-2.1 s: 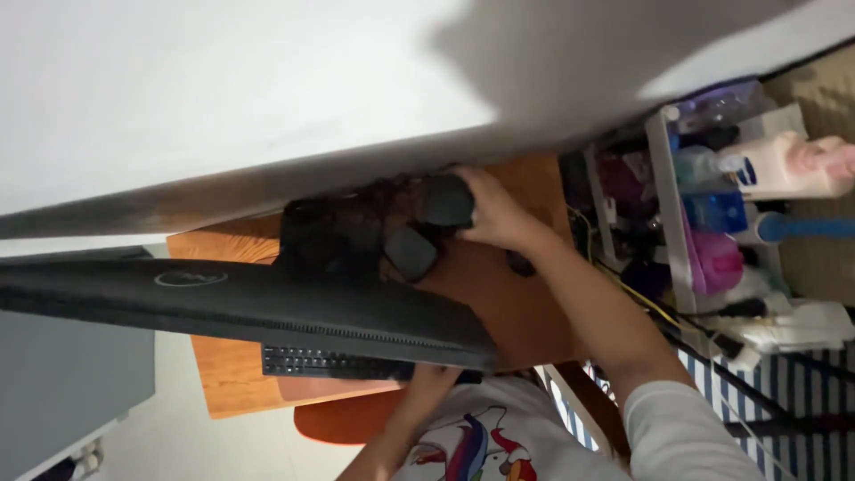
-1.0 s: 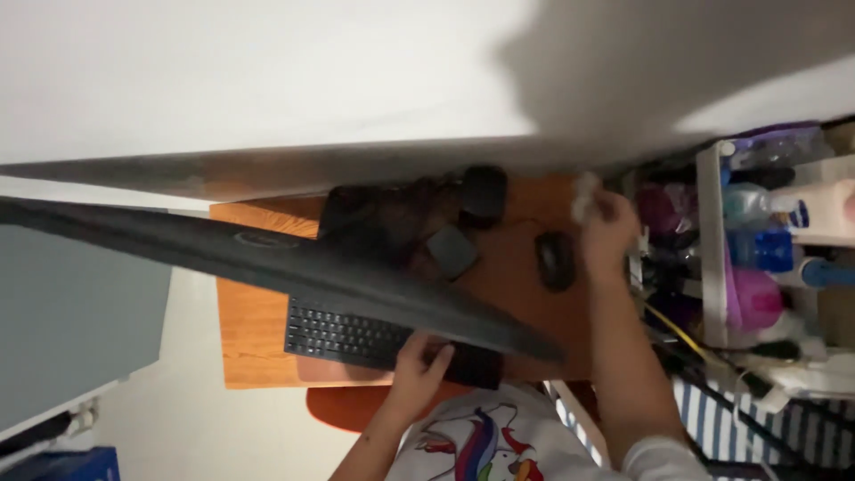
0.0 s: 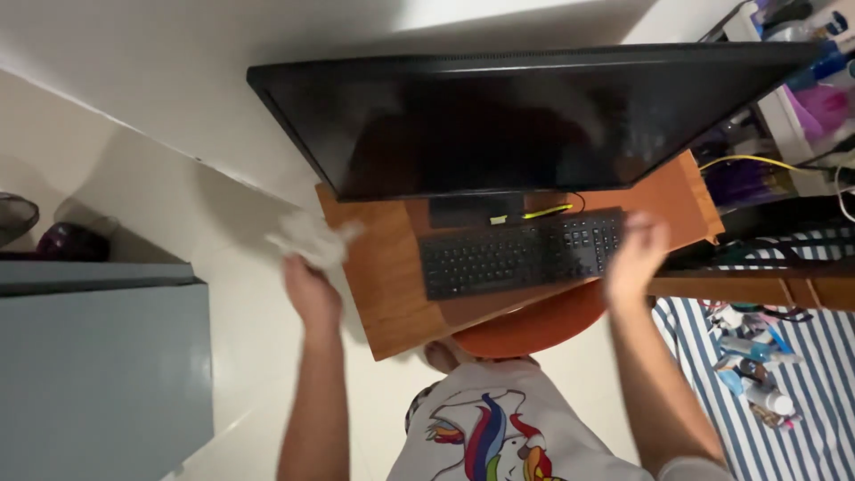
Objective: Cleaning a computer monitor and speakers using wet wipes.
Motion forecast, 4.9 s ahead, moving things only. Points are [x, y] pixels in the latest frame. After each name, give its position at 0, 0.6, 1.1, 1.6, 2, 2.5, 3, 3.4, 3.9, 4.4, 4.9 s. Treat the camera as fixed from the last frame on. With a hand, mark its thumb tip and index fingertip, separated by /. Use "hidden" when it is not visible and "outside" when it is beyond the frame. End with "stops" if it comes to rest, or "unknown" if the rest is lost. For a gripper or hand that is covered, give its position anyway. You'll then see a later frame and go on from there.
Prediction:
white wet wipe: [314, 240] [321, 237] [399, 271] [381, 253] [403, 235] [407, 223] [469, 207] [500, 200] [499, 206] [497, 211] [478, 231]
black Dell monitor: [508, 123] [518, 147] [559, 136] [646, 113] [646, 113] [629, 120] [627, 153] [663, 177] [665, 195] [657, 200] [650, 193]
left hand: [293, 254]/[301, 239] [325, 217]/[337, 210] [417, 277]/[427, 270] [398, 267]/[392, 261] [410, 264]/[415, 239] [424, 260]/[430, 226] [477, 245]/[479, 200] [494, 237]/[505, 202] [522, 213]/[526, 183] [474, 235]/[498, 220] [528, 202]/[534, 196]
right hand: [638, 218]/[631, 223] [756, 120]/[734, 85] unknown

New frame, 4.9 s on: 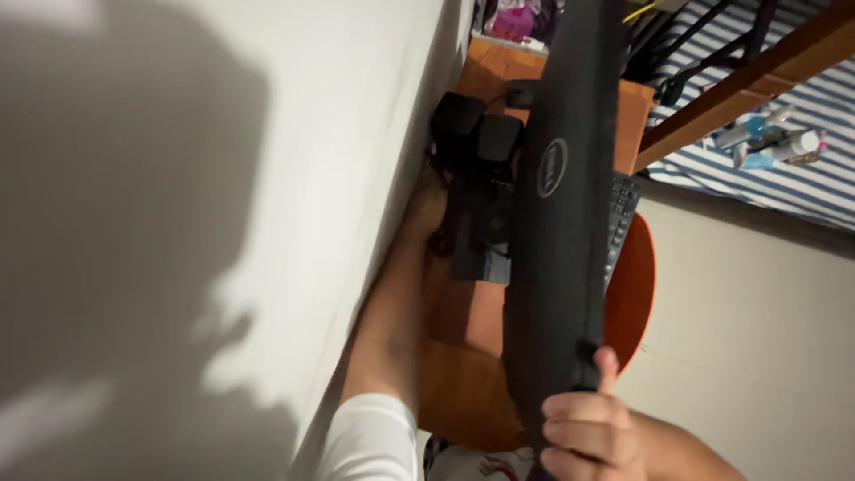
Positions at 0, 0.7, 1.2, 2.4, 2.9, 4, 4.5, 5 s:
white wet wipe: [416, 247] [412, 296] [425, 278] hidden [439, 264] [484, 255] [481, 214] [491, 213]
black Dell monitor: [564, 207] [579, 267] [571, 277] [566, 227] [576, 224] [610, 234] [606, 253] [616, 253]
left hand: [440, 184]/[442, 172] [409, 310]/[406, 301] [430, 293]/[428, 274] [474, 205]/[469, 196] [462, 277]/[465, 253] [476, 257]/[458, 235] [506, 199]/[496, 187] [503, 212]/[491, 184]
right hand: [568, 447]/[559, 458] outside/[556, 477] outside [589, 451]/[576, 464] [581, 459]/[568, 475] [588, 467]/[576, 475] [580, 476]/[565, 472] [580, 479]/[568, 471]

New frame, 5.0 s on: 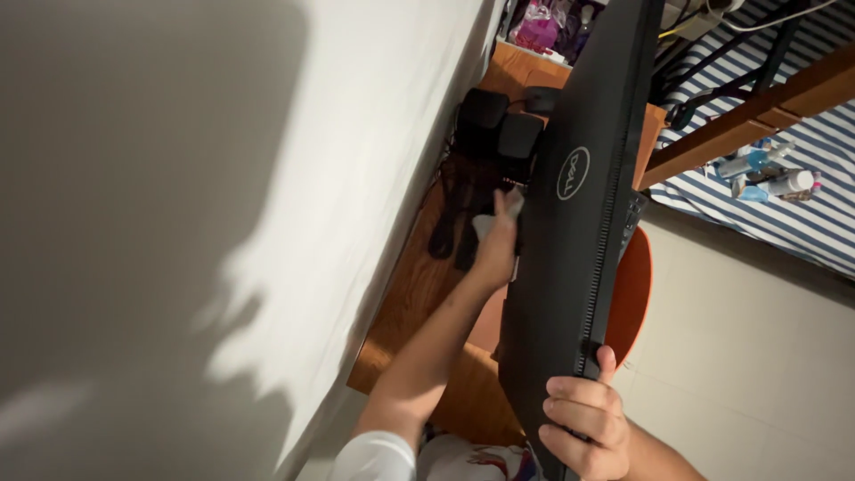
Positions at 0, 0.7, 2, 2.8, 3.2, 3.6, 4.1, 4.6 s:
white wet wipe: [497, 216] [490, 247] [487, 240] [497, 192] [485, 231] [472, 277] [489, 355] [461, 389]
black Dell monitor: [577, 214] [566, 222] [563, 214] [548, 204] [534, 192] [529, 196] [533, 205] [529, 194]
left hand: [507, 215]/[498, 190] [483, 230]/[485, 214] [492, 216]/[511, 196] [493, 216]/[523, 163] [471, 229]/[500, 197] [475, 344]/[502, 263] [474, 317]/[484, 297] [424, 364]/[444, 334]
right hand: [558, 432]/[548, 427] [541, 441]/[538, 441] [546, 437]/[535, 446] [525, 462]/[519, 398] [507, 413]/[508, 352] [508, 402]/[528, 347] [505, 371]/[533, 322] [540, 359]/[529, 337]

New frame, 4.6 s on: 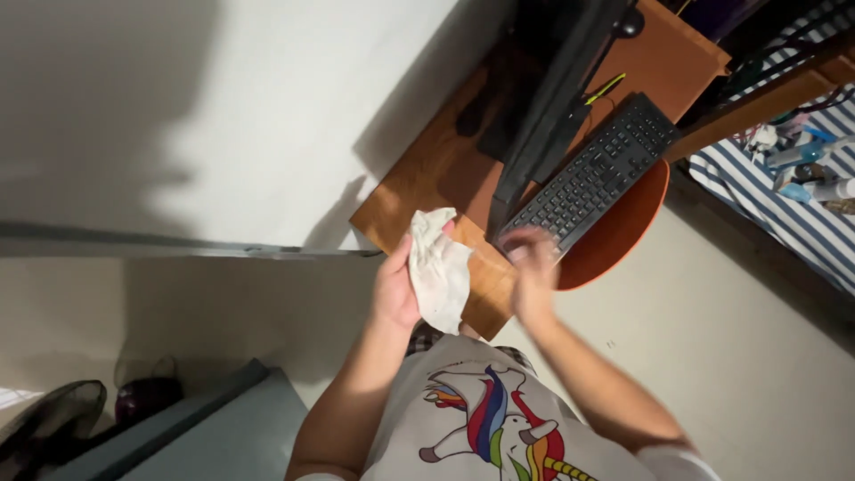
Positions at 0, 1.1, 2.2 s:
white wet wipe: [438, 267] [471, 218] [495, 188]
black Dell monitor: [554, 87] [493, 115] [496, 103]
left hand: [411, 234]/[438, 215] [467, 218]/[479, 214] [496, 192]/[515, 201]
right hand: [516, 253]/[514, 236] [441, 219]/[454, 204] [471, 250]/[464, 242]

